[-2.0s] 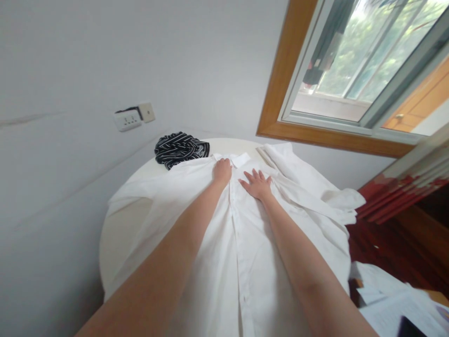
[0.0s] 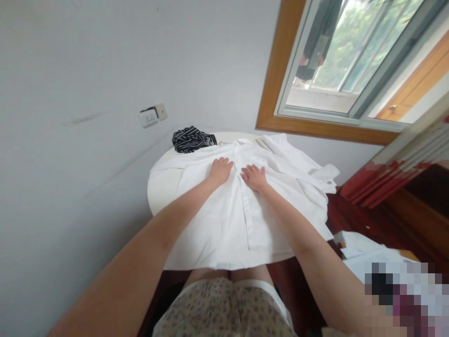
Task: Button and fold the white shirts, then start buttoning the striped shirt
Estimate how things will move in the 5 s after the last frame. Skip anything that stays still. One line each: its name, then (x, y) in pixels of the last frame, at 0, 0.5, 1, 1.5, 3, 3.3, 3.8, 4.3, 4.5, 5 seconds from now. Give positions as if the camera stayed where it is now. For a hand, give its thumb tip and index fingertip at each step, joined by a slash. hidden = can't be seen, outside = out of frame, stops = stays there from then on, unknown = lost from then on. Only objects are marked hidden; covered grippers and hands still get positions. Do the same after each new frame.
left hand: (232, 169)/(232, 165) (231, 184)/(230, 186) (229, 183)/(233, 182) (235, 185)/(232, 185) (240, 180)/(238, 187) (241, 182)/(239, 188) (242, 185)/(241, 188) stops
right hand: (243, 175)/(242, 169) (238, 182)/(243, 182) (239, 183)/(244, 185) (240, 186)/(245, 188) (244, 179)/(245, 185) (243, 179)/(245, 187) (245, 180)/(246, 187) (245, 181)/(245, 189) (244, 182)/(245, 189) (246, 186)/(241, 188)

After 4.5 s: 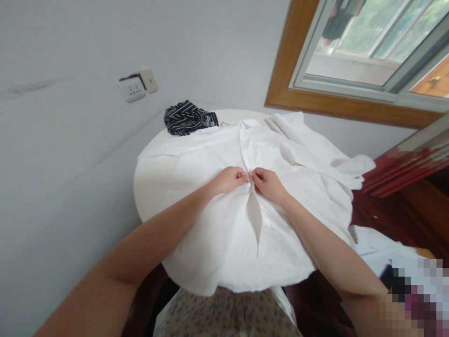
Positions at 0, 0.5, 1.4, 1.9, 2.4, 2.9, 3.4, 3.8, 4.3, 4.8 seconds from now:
right hand: (251, 175)/(252, 183) (254, 181)/(246, 181) (248, 180)/(246, 180) (248, 180)/(248, 181) (248, 181)/(247, 179) (248, 178)/(249, 180) (248, 179)/(250, 181) (246, 181)/(249, 181) (243, 181)/(248, 182) (245, 176)/(247, 183)

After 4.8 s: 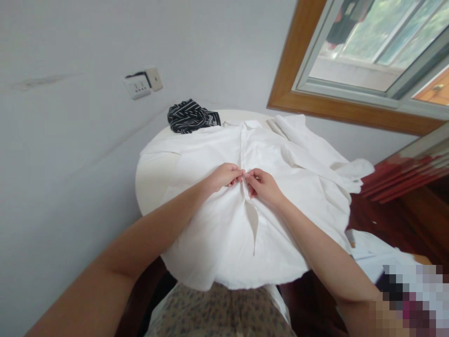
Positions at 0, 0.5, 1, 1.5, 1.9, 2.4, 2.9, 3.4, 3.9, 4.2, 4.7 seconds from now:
white button-up shirt: (242, 196) (243, 195) (244, 194) (244, 191) (245, 181) (245, 178) (244, 181) (244, 181) (243, 182) (243, 181) (249, 189)
left hand: (243, 173)/(241, 178) (245, 171)/(242, 180) (242, 171)/(241, 175) (238, 168)/(236, 157) (237, 158)/(236, 149) (234, 161)/(238, 155) (232, 195)/(231, 195) (217, 174)/(218, 176) (226, 187)/(222, 185) (227, 187)/(223, 183) (244, 187)/(238, 191)
right hand: (245, 175)/(247, 182) (248, 169)/(250, 180) (253, 165)/(253, 174) (253, 171)/(255, 162) unknown

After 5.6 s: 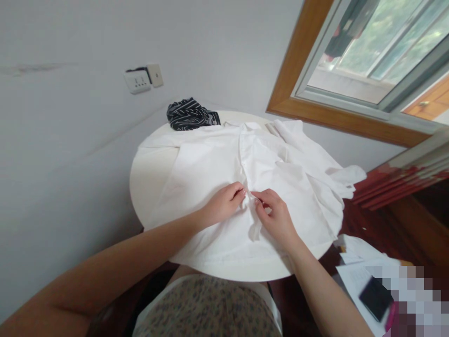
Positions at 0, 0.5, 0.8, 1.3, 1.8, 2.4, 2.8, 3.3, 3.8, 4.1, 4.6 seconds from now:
left hand: (246, 192)/(242, 200) (245, 192)/(243, 200) (244, 193)/(244, 200) (245, 194)/(244, 201) (243, 197)/(241, 201) (243, 199)/(242, 198) (242, 197)/(240, 199) (242, 197)/(242, 201) (242, 196)/(240, 199) (244, 195)/(242, 200) (238, 187)/(241, 188)
right hand: (257, 203)/(247, 196) (254, 203)/(245, 196) (254, 199)/(247, 197) (249, 200)/(246, 195) (247, 202)/(247, 193) (252, 198)/(248, 199) (249, 199)/(247, 203) (249, 196)/(248, 205) (248, 195)/(250, 205) (249, 192)/(249, 205) (257, 197)/(252, 199)

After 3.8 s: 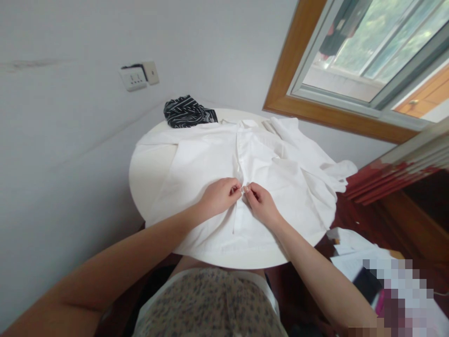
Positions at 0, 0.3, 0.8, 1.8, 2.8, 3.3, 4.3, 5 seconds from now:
white button-up shirt: (243, 178) (243, 177) (242, 178) (244, 182) (244, 192) (241, 202) (236, 196) (241, 200)
left hand: (240, 190)/(238, 193) (243, 189)/(240, 194) (236, 181)/(239, 183) (211, 236)/(219, 221) (159, 256)/(166, 252) unknown
right hand: (246, 189)/(248, 199) (247, 186)/(247, 198) (255, 190)/(249, 192) (269, 244)/(261, 223) (324, 247)/(308, 235) (295, 248)/(282, 237) (270, 200)/(267, 189) (269, 266)/(261, 266)

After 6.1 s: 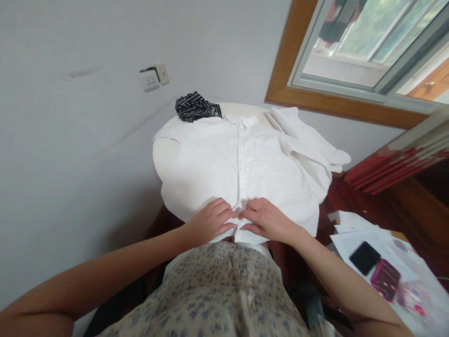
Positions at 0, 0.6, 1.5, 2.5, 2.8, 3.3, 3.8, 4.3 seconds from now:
left hand: (235, 226)/(234, 219) (238, 230)/(240, 224) (242, 241)/(244, 241) (228, 137)/(225, 131) (214, 132)/(209, 125) (211, 121)/(207, 118) (203, 100)/(200, 101) (229, 129)/(231, 127)
right hand: (243, 229)/(240, 221) (258, 201)/(260, 201) (248, 212)/(248, 214) (253, 140)/(258, 136) (264, 140)/(269, 137) (262, 126)/(264, 127) (267, 117)/(268, 119) (252, 124)/(253, 122)

